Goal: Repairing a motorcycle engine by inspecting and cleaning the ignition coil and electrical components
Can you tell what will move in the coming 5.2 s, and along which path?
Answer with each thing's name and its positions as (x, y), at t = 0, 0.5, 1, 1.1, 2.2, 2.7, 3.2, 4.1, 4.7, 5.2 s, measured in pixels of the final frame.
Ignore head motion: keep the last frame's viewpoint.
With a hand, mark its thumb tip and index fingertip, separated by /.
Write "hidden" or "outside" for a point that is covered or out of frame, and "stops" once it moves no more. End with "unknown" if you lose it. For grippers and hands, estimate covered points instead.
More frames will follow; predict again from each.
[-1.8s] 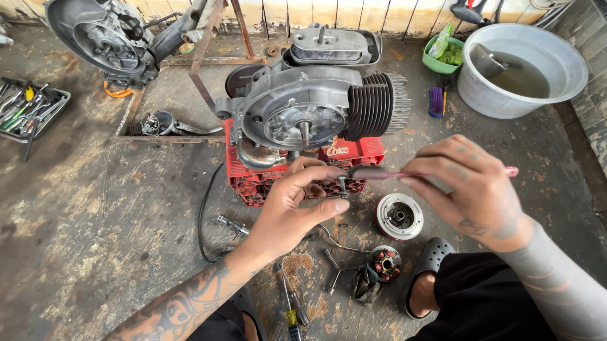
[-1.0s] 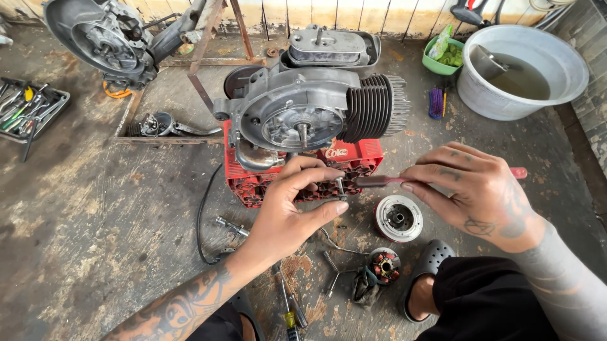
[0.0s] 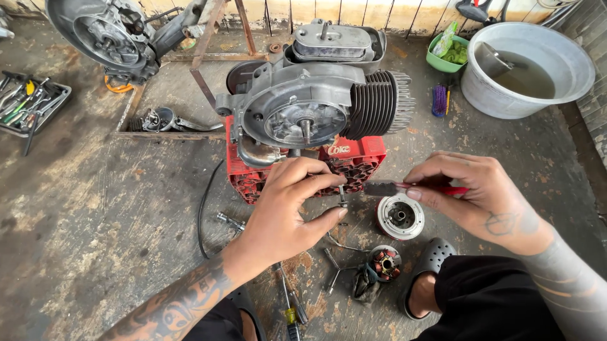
red-handled toothbrush: (427, 190) (411, 192) (395, 204) (395, 203) (409, 188) (414, 185) (389, 205) (429, 179) (407, 180) (405, 196)
small metal bolt: (342, 195) (353, 213) hidden hidden (347, 206) (339, 186) (351, 202) (344, 198) (347, 204) (350, 201)
left hand: (339, 215)/(343, 185) (348, 219)/(353, 191) (347, 221)/(350, 193) (347, 220)/(349, 191) (345, 221)/(347, 188) (341, 209)/(342, 179) (348, 221)/(352, 193) (340, 218)/(343, 190) (344, 222)/(346, 190) (344, 224)/(352, 191)
right hand: (415, 197)/(410, 186) (392, 207)/(387, 195) (379, 216)/(373, 201) (384, 214)/(376, 201) (397, 199)/(386, 189) (412, 192)/(395, 185) (381, 214)/(371, 205) (414, 192)/(410, 178) (391, 195)/(390, 186) (389, 216)/(388, 206)

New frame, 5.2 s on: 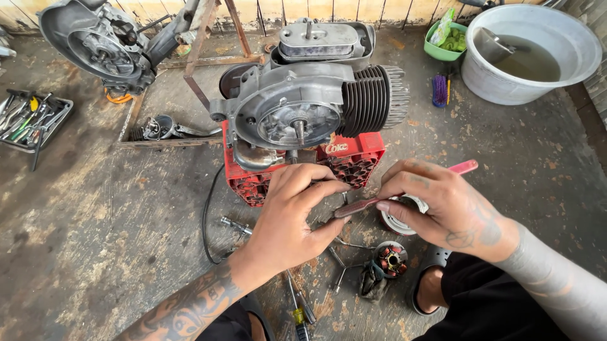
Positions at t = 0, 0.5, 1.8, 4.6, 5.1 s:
red-handled toothbrush: (400, 191) (407, 183) (404, 204) (519, 154) (491, 149)
small metal bolt: (345, 200) (345, 201) (350, 212) (352, 217) (352, 217)
black ignition coil with cable: hidden hidden hidden (235, 259) (247, 251)
left hand: (340, 223)/(347, 189) (346, 221)/(346, 190) (349, 226)/(354, 199) (232, 253)/(224, 268) (241, 247)/(234, 253)
right hand: (385, 213)/(383, 202) (392, 203)/(391, 194) (386, 216)/(377, 209) (514, 156)/(510, 150) (474, 150)/(473, 146)

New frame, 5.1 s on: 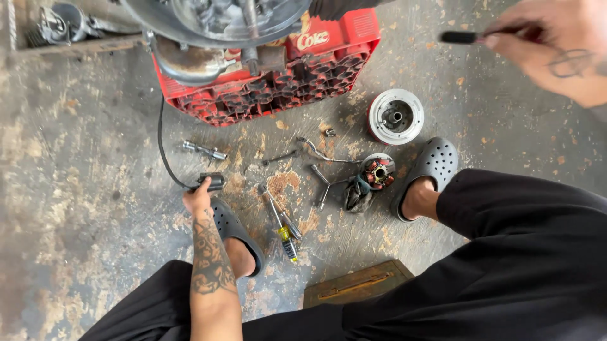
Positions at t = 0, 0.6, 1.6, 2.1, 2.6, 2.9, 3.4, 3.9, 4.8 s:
red-handled toothbrush: (512, 36) outside (343, 94) (349, 161) (336, 119) (332, 136) (350, 111) (349, 125) (355, 107)
black ignition coil with cable: (212, 182) (12, 203) (253, 204) (247, 138) (260, 166) (239, 170) (246, 184) (275, 175) (271, 178)
left hand: (204, 178)/(198, 186) outside (213, 166)/(271, 143) (231, 101)/(264, 93) (234, 110)/(267, 125) (176, 95)/(248, 111) (186, 104)/(266, 117) (222, 120)/(302, 127) (228, 125)/(293, 138)
right hand: (488, 39)/(488, 32) outside (347, 120)/(323, 85) (339, 178)/(319, 168) (324, 138)/(322, 125) (317, 157)/(319, 144) (330, 150)/(332, 135) (335, 150)/(335, 133) (333, 125)/(337, 122)

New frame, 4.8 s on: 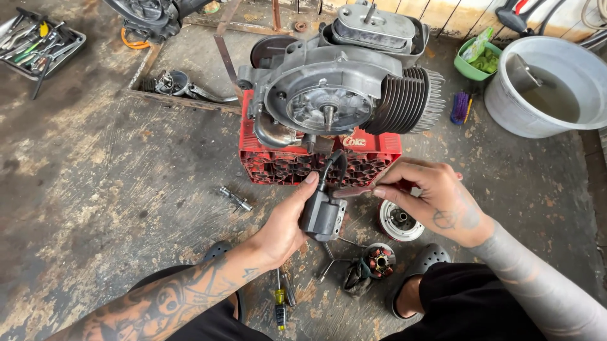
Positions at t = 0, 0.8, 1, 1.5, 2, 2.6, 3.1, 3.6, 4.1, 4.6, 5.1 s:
red-handled toothbrush: (394, 186) (376, 187) (378, 189) (403, 170) (382, 197) (370, 212) (369, 216) (385, 195) (387, 204) (386, 224) (386, 224)
black ignition coil with cable: (322, 217) (325, 220) (324, 218) (329, 232) (323, 221) (324, 226) (325, 229) (328, 234) (334, 245) stops
left hand: (311, 173)/(343, 196) (299, 177)/(348, 186) (298, 176)/(345, 184) (301, 179)/(347, 204) (299, 172)/(344, 188) (307, 181)/(344, 204) (315, 196)/(336, 212) (326, 208)/(346, 214) (342, 219)/(343, 223) (341, 215)/(342, 223) (336, 213)/(343, 219)
right hand: (376, 193)/(379, 192) (366, 196)/(370, 195) (366, 205)/(370, 196) (389, 186)/(394, 181) (373, 208)/(376, 200) (358, 226)/(361, 213) (356, 230)/(358, 222) (365, 225)/(368, 211) (373, 230)/(374, 219) (372, 238)/(373, 230) (370, 241)/(370, 234)

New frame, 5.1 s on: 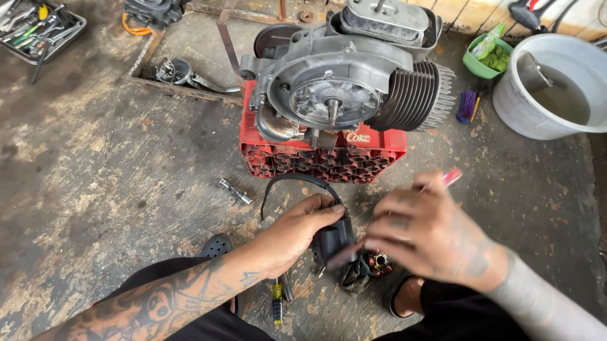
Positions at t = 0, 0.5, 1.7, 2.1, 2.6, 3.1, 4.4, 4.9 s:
red-handled toothbrush: (391, 222) (401, 194) (411, 190) (411, 197) (449, 158) (362, 174) (410, 188) (429, 172)
black ignition coil with cable: (334, 241) (342, 241) (339, 208) (330, 198) (331, 191) (340, 192) (336, 168) (339, 176)
left hand: (338, 209)/(345, 215) (341, 212)/(343, 216) (319, 183)/(327, 194) (307, 172)/(313, 186) (303, 169)/(310, 180) (312, 170)/(321, 179) (328, 172)/(340, 172) (336, 178)/(349, 175)
right hand: (374, 239)/(374, 232) (375, 223)/(377, 213) (388, 210)/(392, 201) (383, 215)/(387, 208) (417, 163)/(418, 156) (344, 206)/(358, 195) (397, 189)/(392, 183) (402, 186)/(399, 178)

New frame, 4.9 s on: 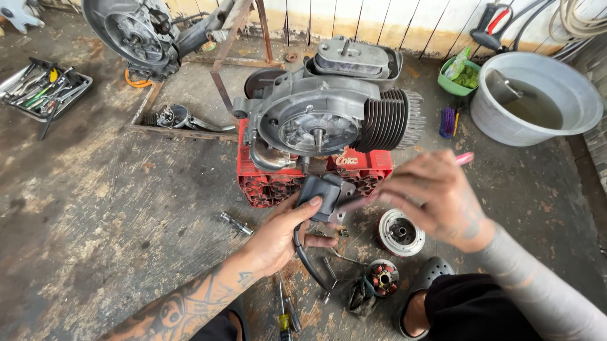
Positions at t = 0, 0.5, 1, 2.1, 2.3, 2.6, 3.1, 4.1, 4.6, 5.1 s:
red-handled toothbrush: (398, 187) (398, 181) (379, 214) (395, 189) (390, 199) (386, 204) (388, 212) (390, 260) (366, 218) (366, 207)
black ignition coil with cable: (322, 198) (319, 204) (322, 212) (316, 207) (312, 210) (313, 212) (311, 215) (348, 261) (344, 243) (333, 230)
left hand: (319, 200)/(333, 196) (315, 210)/(326, 202) (313, 216)/(324, 212) (309, 211)/(320, 210) (314, 217)/(318, 214) (315, 217)/(321, 216) (312, 217)/(317, 218) (328, 262)/(352, 239) (334, 248)/(332, 200) (315, 227)/(335, 212)
right hand: (376, 202)/(374, 194) (384, 198)/(380, 189) (366, 226)/(362, 213) (372, 209)/(375, 200) (373, 212)/(377, 201) (372, 213)/(375, 203) (370, 225)/(374, 213) (348, 221)/(362, 248) (356, 223)/(351, 225) (355, 223)/(354, 224)

